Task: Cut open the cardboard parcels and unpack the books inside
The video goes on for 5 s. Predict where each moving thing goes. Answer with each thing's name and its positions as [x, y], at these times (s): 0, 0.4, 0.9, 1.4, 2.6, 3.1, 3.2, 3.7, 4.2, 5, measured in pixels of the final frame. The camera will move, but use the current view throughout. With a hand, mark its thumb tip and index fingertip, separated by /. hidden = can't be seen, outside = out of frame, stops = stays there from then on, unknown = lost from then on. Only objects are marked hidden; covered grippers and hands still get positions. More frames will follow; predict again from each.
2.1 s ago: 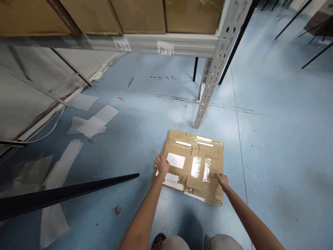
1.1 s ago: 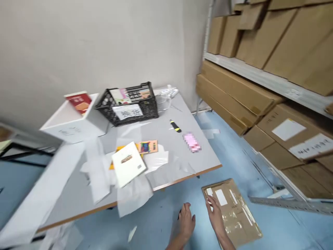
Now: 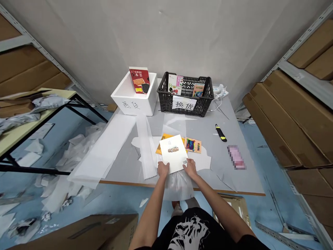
white book with small cover picture: [174, 153] [198, 153] [207, 158] [204, 154] stops
yellow-orange book: [163, 142] [163, 142] [163, 142] [163, 142] [163, 142] [163, 142] [163, 142] [163, 142] [170, 148] [174, 150]
white foam sheet: [147, 147] [147, 147] [147, 147] [144, 147] [110, 146] [111, 149] [112, 149] [117, 152] stops
white foam sheet: [174, 126] [174, 126] [174, 126] [174, 126] [174, 126] [174, 126] [174, 126] [174, 126] [174, 126] [162, 123]
stack of long white foam sheets: [103, 151] [103, 151] [103, 151] [103, 151] [103, 151] [103, 156] [104, 156] [107, 157] stops
left hand: [167, 163]/[164, 162] [188, 160]/[188, 157] [163, 154]/[160, 151] [134, 154]/[136, 155] [89, 157]/[86, 155] [94, 155]/[95, 156] [97, 157]/[98, 157] [102, 158]/[102, 158] [161, 136]/[161, 136] [156, 126]/[159, 126]
right hand: [184, 165]/[184, 159] [205, 158]/[206, 158] [208, 162]/[213, 157] [158, 154]/[158, 151] [120, 147]/[122, 143] unknown

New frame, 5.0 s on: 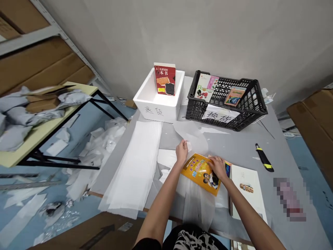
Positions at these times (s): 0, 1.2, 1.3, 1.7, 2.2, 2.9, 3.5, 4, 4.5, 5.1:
yellow-orange book: [203, 173] [205, 174] [205, 174] [205, 174] [199, 167] [200, 147] stops
white foam sheet: [191, 137] [141, 166] [141, 166] [138, 165] [138, 165] [138, 165] [138, 165] hidden hidden hidden
white foam sheet: [199, 204] [199, 204] [199, 204] [199, 204] [200, 199] [200, 193] [186, 192] [142, 174] [139, 168] [136, 165]
left hand: [186, 143]/[189, 143] [126, 157]/[126, 157] [126, 157]/[126, 157] [147, 158]/[144, 154] unknown

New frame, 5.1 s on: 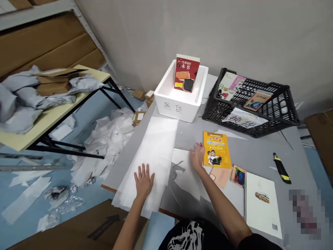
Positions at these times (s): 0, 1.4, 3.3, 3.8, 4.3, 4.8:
yellow-orange book: [216, 150] [236, 162] [240, 164] [241, 160] [241, 158] [251, 156]
left hand: [153, 173]/[147, 164] [213, 148]/[215, 147] unknown
right hand: [192, 149]/[196, 143] [271, 176]/[248, 169] [254, 165]/[247, 176] [246, 172]/[243, 159] [268, 163]/[259, 161] [281, 173]/[270, 168]

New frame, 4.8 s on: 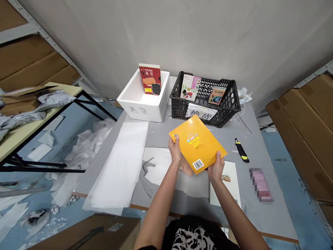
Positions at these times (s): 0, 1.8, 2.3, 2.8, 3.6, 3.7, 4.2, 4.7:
yellow-orange book: [198, 143] [198, 154] [199, 154] [201, 154] [198, 152] [198, 154] [196, 150] [177, 144]
left hand: [178, 136]/[178, 136] [194, 156]/[193, 163] [197, 164]/[196, 166] [195, 161]/[198, 172] [197, 167]/[197, 178] [192, 166]/[193, 175] [182, 161]/[183, 165] [166, 152]/[168, 157]
right hand: [219, 152]/[215, 151] [201, 144]/[197, 146] [201, 144]/[195, 147] [201, 146]/[196, 148] [196, 146]/[191, 148] [198, 145]/[193, 147] [205, 136]/[204, 136] [187, 148]/[189, 149]

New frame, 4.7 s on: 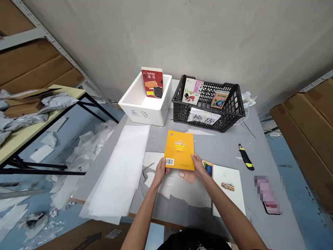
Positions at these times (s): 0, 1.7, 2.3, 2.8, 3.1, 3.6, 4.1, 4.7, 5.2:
yellow-orange book: [180, 150] [163, 146] stops
small peach book with group picture: [188, 176] [188, 176] [209, 159] [265, 152] [302, 159] outside outside [312, 171] [265, 160]
left hand: [167, 158]/[169, 163] [157, 153]/[153, 148] [189, 168]/[187, 165] [194, 161]/[197, 158] [197, 154]/[199, 159] [206, 154]/[206, 156] [211, 154]/[212, 156] [210, 156]/[211, 159] [211, 170]/[211, 166]
right hand: [190, 154]/[191, 155] [170, 149]/[169, 146] [202, 172]/[201, 172] [210, 160]/[206, 161] [215, 158]/[209, 161] [220, 153]/[218, 156] [226, 153]/[227, 158] [230, 155]/[228, 160] [240, 159]/[237, 164]

